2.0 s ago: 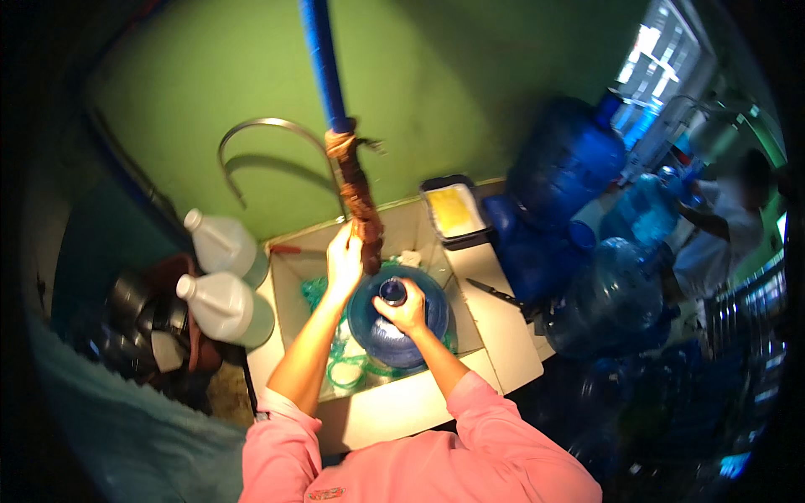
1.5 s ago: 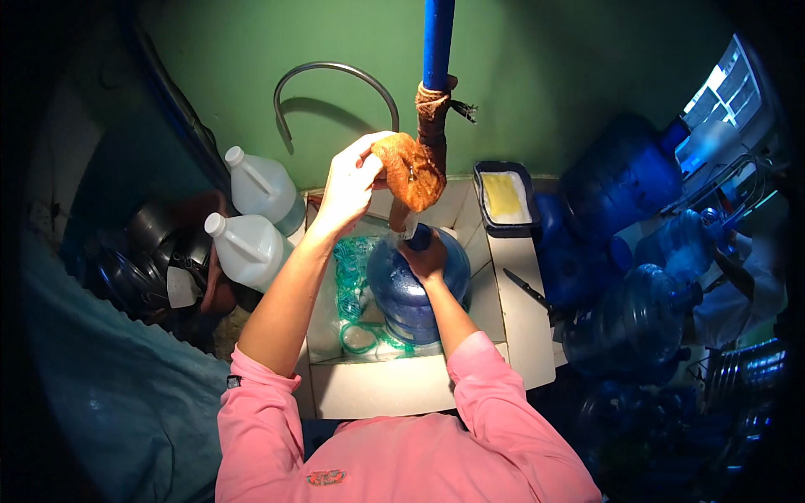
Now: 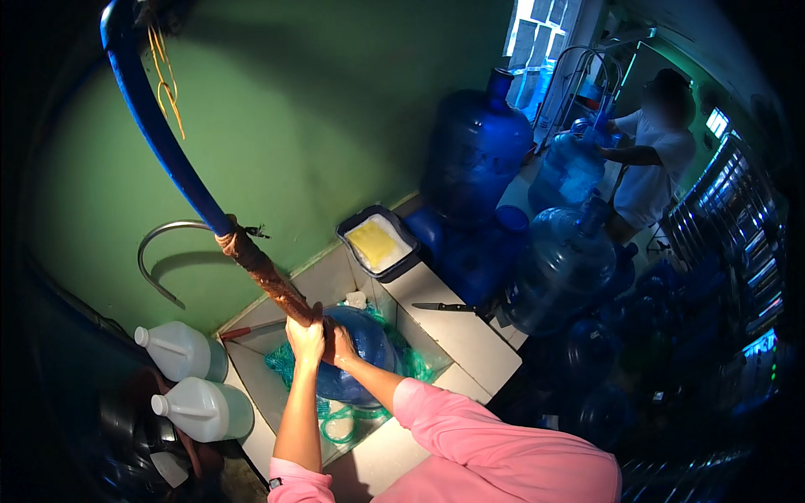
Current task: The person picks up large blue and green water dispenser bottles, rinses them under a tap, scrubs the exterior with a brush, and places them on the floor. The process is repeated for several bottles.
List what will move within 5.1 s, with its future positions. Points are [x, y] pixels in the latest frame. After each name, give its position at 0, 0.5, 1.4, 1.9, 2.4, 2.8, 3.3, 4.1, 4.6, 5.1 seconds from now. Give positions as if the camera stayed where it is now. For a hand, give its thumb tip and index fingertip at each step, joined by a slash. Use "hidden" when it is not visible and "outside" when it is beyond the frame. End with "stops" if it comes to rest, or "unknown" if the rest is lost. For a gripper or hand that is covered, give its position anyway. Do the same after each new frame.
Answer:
large blue water bottle: [352, 356] [321, 348] [312, 395] [307, 394] [340, 392] [291, 409] [264, 462] [253, 464] [258, 457] [260, 464]
blue hose with cloth-wrapped end: [253, 260] [253, 252] [276, 251] [258, 266] stops
left hand: [320, 306]/[312, 310] [312, 296]/[285, 261] [303, 318]/[292, 315] [238, 343]/[215, 334] [290, 431]/[272, 403] outside/[225, 474] outside outside outside/[235, 502] outside
right hand: [311, 338]/[314, 322] [290, 299]/[291, 284] [314, 351]/[304, 330] [394, 323]/[381, 299] [524, 256]/[500, 246] [414, 307]/[408, 302] [336, 400]/[333, 398] [342, 357]/[340, 357] [340, 345]/[339, 351] [344, 346]/[339, 344]

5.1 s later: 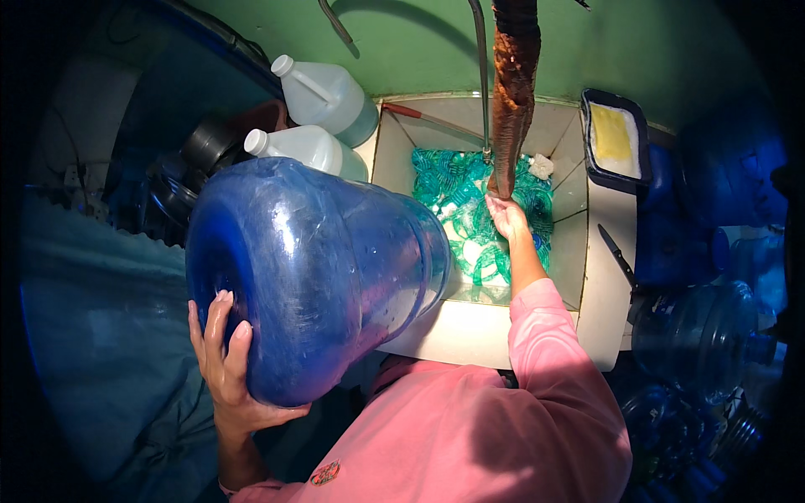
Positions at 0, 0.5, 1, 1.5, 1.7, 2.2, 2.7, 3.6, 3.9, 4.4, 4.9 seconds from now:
large blue water bottle: [317, 274] [326, 272] [323, 253] [335, 247] [332, 249] [323, 264] [398, 229] [664, 340] [658, 333] stops
blue bottle cap: [537, 243] [537, 243] [535, 241] [504, 197] [487, 201] [532, 223] [600, 261] hidden [535, 369] [479, 284] [450, 301]
left hand: [317, 402]/[249, 324] [298, 389]/[228, 308] [266, 377]/[197, 295] [282, 360]/[222, 268] [304, 367]/[223, 272] [302, 381]/[237, 308] [276, 347]/[213, 259] [577, 273]/[581, 251] [539, 274]/[552, 271] [463, 316]/[469, 303] [437, 309]/[439, 306]
right hand: [498, 197]/[495, 191] [489, 207]/[487, 208] [526, 251]/[526, 252] [502, 202]/[499, 207] [487, 198]/[482, 197] [428, 234]/[411, 240] [621, 252]/[606, 264] unknown

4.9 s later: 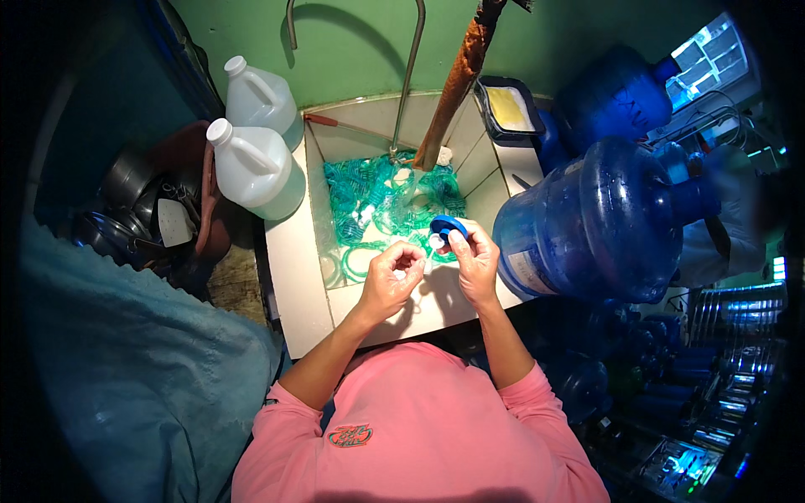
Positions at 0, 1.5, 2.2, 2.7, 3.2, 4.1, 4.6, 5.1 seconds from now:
blue bottle cap: [448, 231] [423, 250] [410, 253] [408, 250] [416, 249] [429, 272] [743, 196] [708, 202]
small white cap plug: [436, 241] [407, 261] [413, 260] [409, 257] hidden hidden hidden hidden
left hand: [421, 264]/[421, 261] [426, 272]/[410, 251] [427, 264]/[414, 243] [418, 253]/[400, 221] [417, 254]/[421, 234] [429, 288]/[423, 274] [516, 272]/[528, 201] [677, 232]/[711, 168]
right hand: [455, 233]/[448, 225] [432, 246]/[422, 248] [433, 252]/[413, 245] [422, 257]/[407, 252] [425, 259]/[416, 249] [430, 286]/[428, 271] [729, 199]/[745, 187] [688, 210]/[713, 192]

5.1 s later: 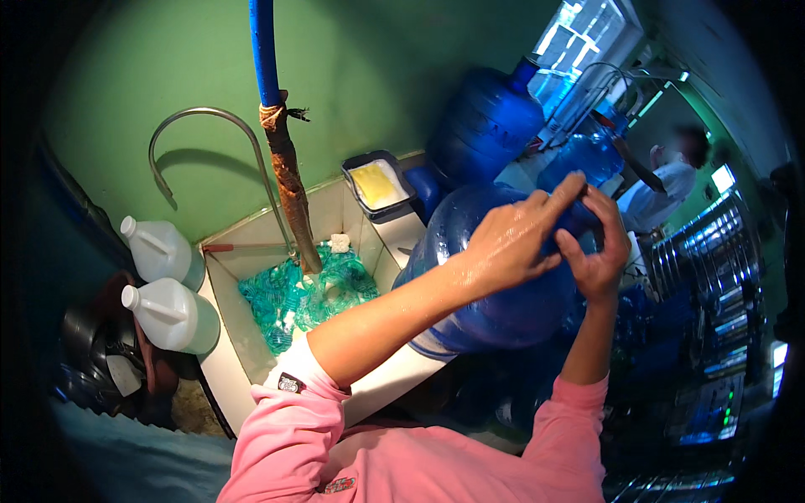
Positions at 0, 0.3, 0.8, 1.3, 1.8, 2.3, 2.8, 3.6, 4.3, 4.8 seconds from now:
large blue water bottle: [488, 270] [485, 275] [472, 286] [552, 495] outside [622, 447] [659, 355] [668, 315] [660, 319] [657, 322]
blue bottle cap: [581, 211] [575, 229] [558, 256] outside outside [662, 446] [692, 344] [678, 316] hidden hidden
large blue water bottle: hidden hidden [568, 409] [568, 409] [570, 423] [552, 404] [543, 402] [525, 405] stops
left hand: [554, 258]/[572, 173] [546, 257]/[566, 186] [521, 313]/[540, 233] [544, 444]/[544, 430] [579, 439]/[592, 420] [568, 413]/[574, 400] [566, 417]/[567, 390] [571, 385]/[560, 385] [560, 431]/[543, 441] [568, 440]/[550, 455]
right hand: [558, 232]/[583, 198] [554, 235]/[579, 202] [519, 303]/[567, 246] outside outside [655, 445]/[662, 440] [686, 345]/[694, 341] [674, 315]/[681, 314] [677, 316]/[679, 317] [654, 321]/[655, 323]

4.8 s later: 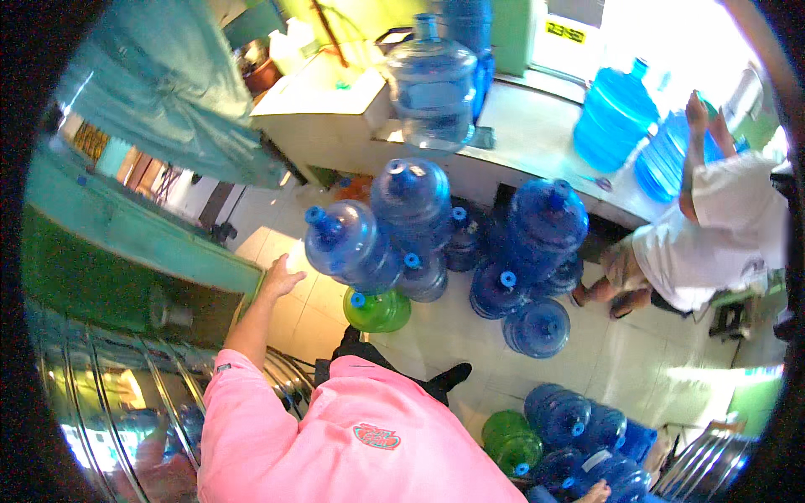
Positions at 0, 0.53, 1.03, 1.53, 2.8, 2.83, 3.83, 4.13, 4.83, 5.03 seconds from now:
blue hose with cloth-wrapped end: [326, 25] [326, 25] [326, 25] [326, 25] [326, 25] [326, 25] [322, 9] [318, 7] outside outside
large blue water bottle: [350, 246] [358, 245] [361, 243] [268, 184] [303, 56] [306, 59] [339, 88] [345, 89] stops
yellow sponge: [393, 38] [393, 38] [393, 38] [393, 38] [393, 38] [393, 38] [393, 38] [393, 38] [403, 44] [358, 47]
left hand: [304, 275]/[284, 253] [338, 249]/[330, 218] [344, 238]/[339, 220] [224, 165]/[231, 150] [287, 43]/[283, 40] [291, 44]/[287, 41] [330, 65]/[334, 61] [337, 62]/[339, 64] [334, 78]/[335, 67] [338, 75]/[337, 65]
right hand: [608, 476]/[606, 482] [434, 368]/[439, 366] [409, 372]/[414, 374] [368, 327]/[368, 333] [337, 119]/[339, 121] [336, 117]/[339, 118] [323, 61]/[326, 58] [318, 59]/[324, 56] [394, 46]/[405, 43] [353, 46]/[360, 44]

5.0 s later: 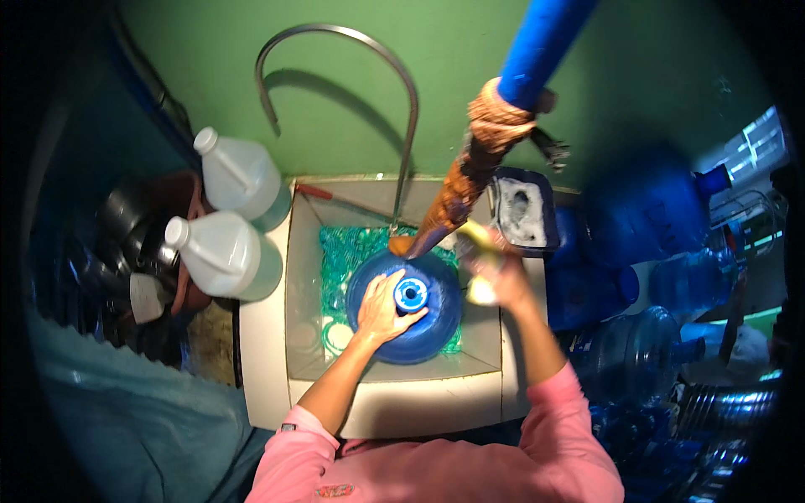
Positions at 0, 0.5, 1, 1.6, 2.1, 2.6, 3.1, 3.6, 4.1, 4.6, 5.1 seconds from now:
large blue water bottle: [404, 304] [396, 313] [375, 304] [377, 300] [361, 289] [378, 309] [366, 333] [335, 323] [393, 312] [399, 305] [403, 317]
yellow sponge: [479, 258] [443, 297] [425, 299] hidden hidden [416, 338] [481, 310] [468, 340] [406, 316] [465, 266] [514, 222]
left hand: [425, 311]/[400, 274] [434, 321]/[423, 295] [425, 331]/[414, 308] [412, 338]/[410, 310] [411, 318]/[387, 284] [415, 309]/[394, 289] [241, 299]/[238, 268] [188, 285]/[194, 268] [422, 291]/[418, 278] [424, 293]/[410, 269] [421, 250]/[416, 245]
right hand: [470, 257]/[470, 237] [440, 289]/[438, 277] [430, 316]/[431, 297] [431, 293]/[427, 296] [423, 299]/[414, 301] [420, 320]/[432, 300] [475, 292]/[466, 281] [463, 303]/[442, 303] [407, 306]/[419, 286] [473, 227]/[487, 191] [372, 264]/[381, 249]

